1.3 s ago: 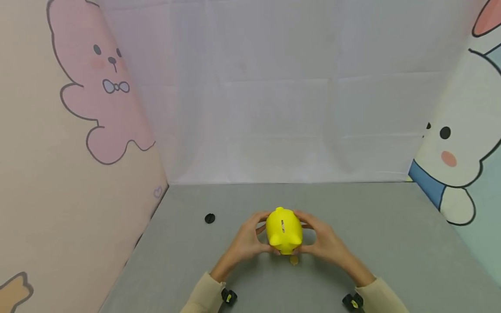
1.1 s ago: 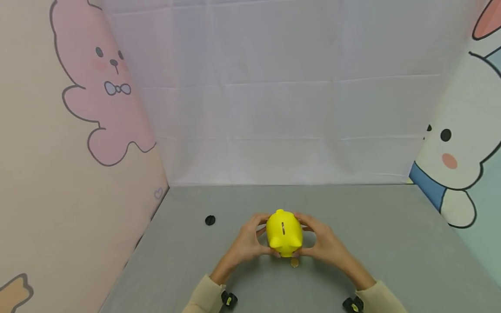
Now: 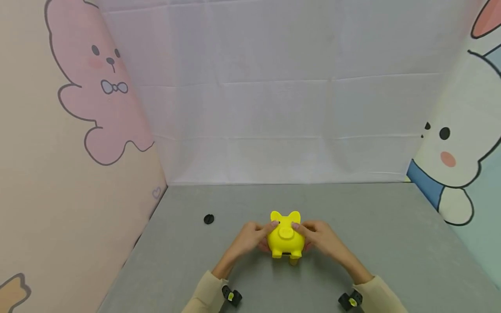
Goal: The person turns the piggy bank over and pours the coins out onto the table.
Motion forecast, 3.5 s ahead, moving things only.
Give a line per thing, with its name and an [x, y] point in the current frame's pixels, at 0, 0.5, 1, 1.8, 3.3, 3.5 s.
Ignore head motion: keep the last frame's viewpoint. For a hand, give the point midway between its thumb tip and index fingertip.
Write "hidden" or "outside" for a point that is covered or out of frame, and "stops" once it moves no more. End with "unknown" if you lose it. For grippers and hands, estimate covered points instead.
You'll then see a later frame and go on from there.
right hand: [292, 228] [291, 230] [290, 229] [293, 230] [286, 240] [284, 237]

